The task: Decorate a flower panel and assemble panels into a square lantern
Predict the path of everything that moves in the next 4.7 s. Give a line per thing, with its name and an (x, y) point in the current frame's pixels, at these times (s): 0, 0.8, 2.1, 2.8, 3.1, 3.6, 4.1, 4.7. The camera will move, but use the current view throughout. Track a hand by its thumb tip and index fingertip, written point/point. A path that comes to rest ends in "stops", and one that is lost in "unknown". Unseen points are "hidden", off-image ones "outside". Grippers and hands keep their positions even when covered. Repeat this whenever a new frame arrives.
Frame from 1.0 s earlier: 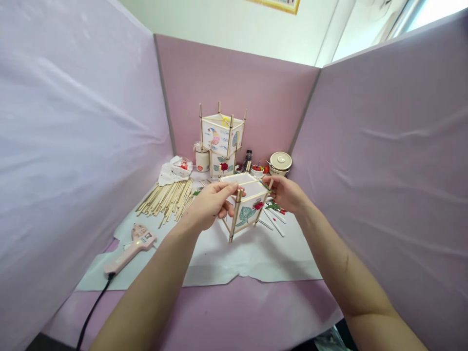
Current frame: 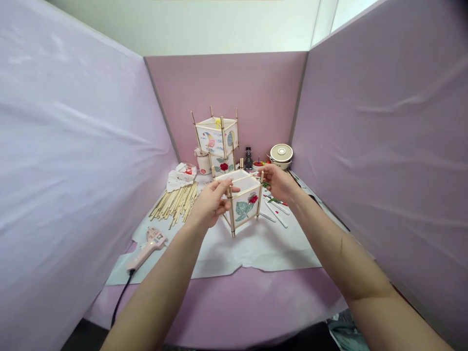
square paper lantern with flower and leaf panels: (240, 199) (235, 199) (226, 199) (231, 198) (230, 197) (227, 200) (228, 199) (230, 196)
short wooden stick: (239, 179) (234, 179) (247, 147) (246, 154) (228, 164) (221, 181) (220, 181) (229, 178)
left hand: (233, 179)/(230, 185) (220, 198)/(218, 187) (255, 197)/(245, 181) (208, 191)/(211, 187) (214, 192)/(211, 188) (208, 194)/(208, 189) (207, 179)/(209, 177) (210, 178)/(210, 179)

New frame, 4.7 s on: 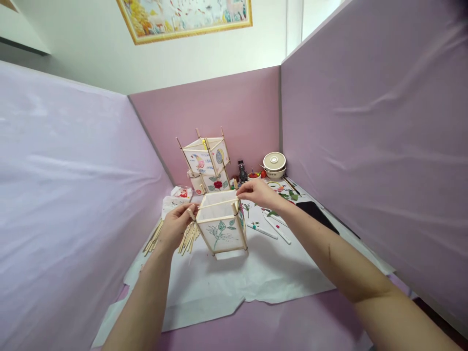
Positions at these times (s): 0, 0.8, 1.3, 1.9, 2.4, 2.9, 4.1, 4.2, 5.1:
square paper lantern with flower and leaf panels: (222, 224) (222, 224) (222, 224) (222, 224) (222, 224) (223, 222) (227, 212) (228, 212) (226, 221)
short wooden stick: (218, 203) (217, 202) (219, 202) (219, 212) (219, 212) (221, 217) (211, 209) (213, 207) (230, 190)
left hand: (197, 207)/(200, 206) (200, 205)/(200, 206) (200, 206)/(200, 206) (198, 216)/(199, 221) (198, 215)/(199, 222) (196, 215)/(198, 219) (193, 210)/(191, 214) unknown
right hand: (239, 196)/(237, 198) (237, 199)/(236, 201) (237, 199)/(236, 201) (239, 204)/(241, 208) (240, 204)/(240, 208) (235, 193)/(231, 194) (248, 184)/(244, 183) (249, 185)/(244, 184) (248, 190)/(248, 195)

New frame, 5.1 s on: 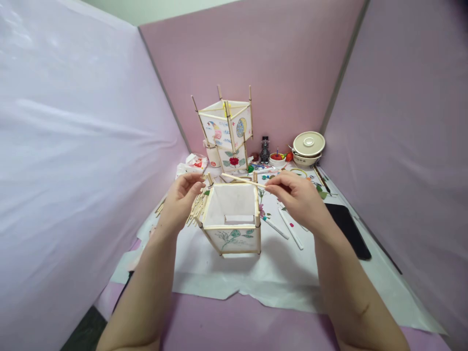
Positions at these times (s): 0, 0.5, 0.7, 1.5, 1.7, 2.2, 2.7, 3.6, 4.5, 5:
square paper lantern with flower and leaf panels: (232, 219) (231, 218) (229, 218) (230, 207) (230, 217) (234, 218) (237, 216) stops
short wooden stick: (244, 180) (256, 168) (255, 169) (258, 167) (257, 169) (238, 185) (231, 193) (232, 197) stops
left hand: (202, 184)/(202, 178) (210, 180)/(214, 175) (205, 181)/(207, 179) (255, 214)/(250, 202) (214, 208)/(212, 191) (203, 213)/(203, 213) (182, 192)/(189, 184) (208, 198)/(211, 200) stops
right hand: (267, 186)/(266, 192) (275, 178)/(274, 182) (274, 178)/(273, 182) (279, 179)/(277, 182) (277, 181)/(275, 184) (259, 191)/(258, 194) (251, 193)/(251, 196) (255, 187)/(252, 190) (261, 193)/(259, 197) (260, 192)/(259, 198)

